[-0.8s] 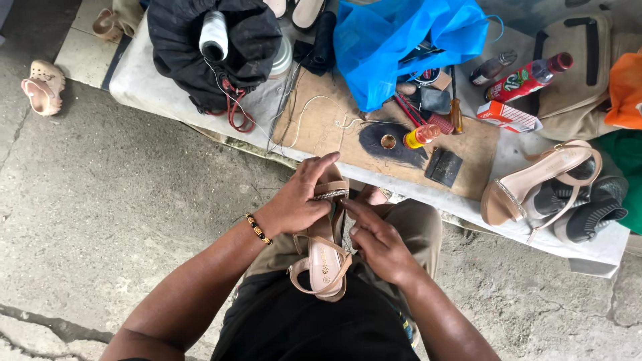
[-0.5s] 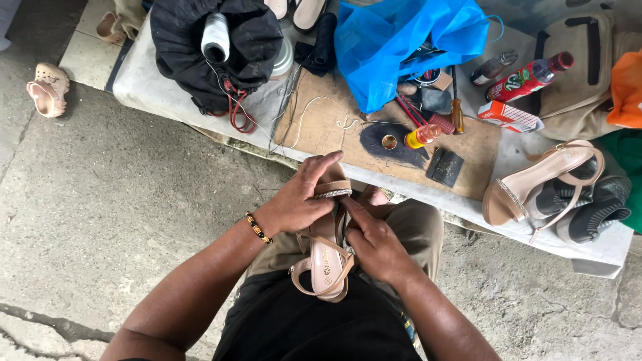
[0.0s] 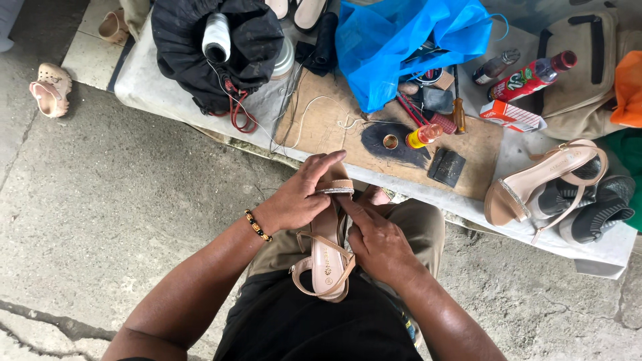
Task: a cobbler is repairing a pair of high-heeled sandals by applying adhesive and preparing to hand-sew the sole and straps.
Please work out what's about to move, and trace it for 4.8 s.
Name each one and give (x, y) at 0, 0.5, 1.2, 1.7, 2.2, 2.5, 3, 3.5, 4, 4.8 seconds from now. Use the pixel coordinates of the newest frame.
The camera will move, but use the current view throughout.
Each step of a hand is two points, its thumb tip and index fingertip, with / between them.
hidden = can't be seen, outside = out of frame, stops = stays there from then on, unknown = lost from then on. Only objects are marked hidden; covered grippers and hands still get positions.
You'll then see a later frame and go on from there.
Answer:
left hand: (325, 198)/(346, 151) (325, 198)/(349, 153) (324, 200)/(350, 155) (323, 197)/(350, 151) (325, 196)/(355, 148) (326, 199)/(353, 152) (329, 198)/(358, 150) (350, 204)/(355, 149) (338, 200)/(353, 147) (332, 203)/(351, 153)
right hand: (353, 226)/(339, 193) (354, 228)/(343, 197) (361, 232)/(357, 213) (360, 241)/(343, 222) (366, 230)/(351, 206) (357, 242)/(348, 224) (365, 231)/(352, 201) (355, 241)/(347, 227) (366, 229)/(355, 196) (361, 244)/(346, 231)

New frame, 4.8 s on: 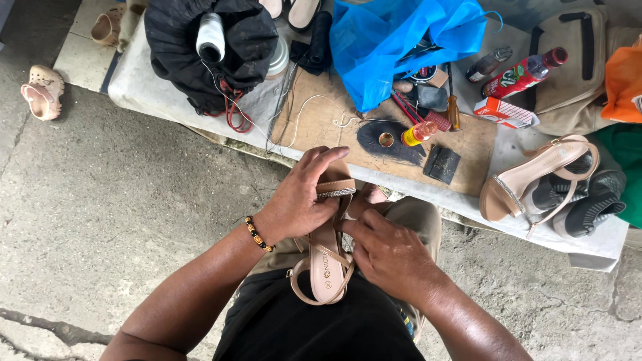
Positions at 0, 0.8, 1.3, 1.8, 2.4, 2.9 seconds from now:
beige high-heeled sandal with rhinestone strap: (326, 234) (323, 228) (340, 216) (418, 227) (464, 194) (500, 166)
left hand: (328, 201)/(347, 151) (329, 198)/(337, 147) (346, 175)/(339, 133) (373, 183)/(383, 169) (426, 218)/(428, 194) (465, 190)/(459, 172)
right hand: (358, 242)/(344, 229) (353, 263)/(372, 202) (331, 281)/(366, 213) (461, 272)/(487, 222) (560, 263)/(586, 246) (418, 262)/(426, 243)

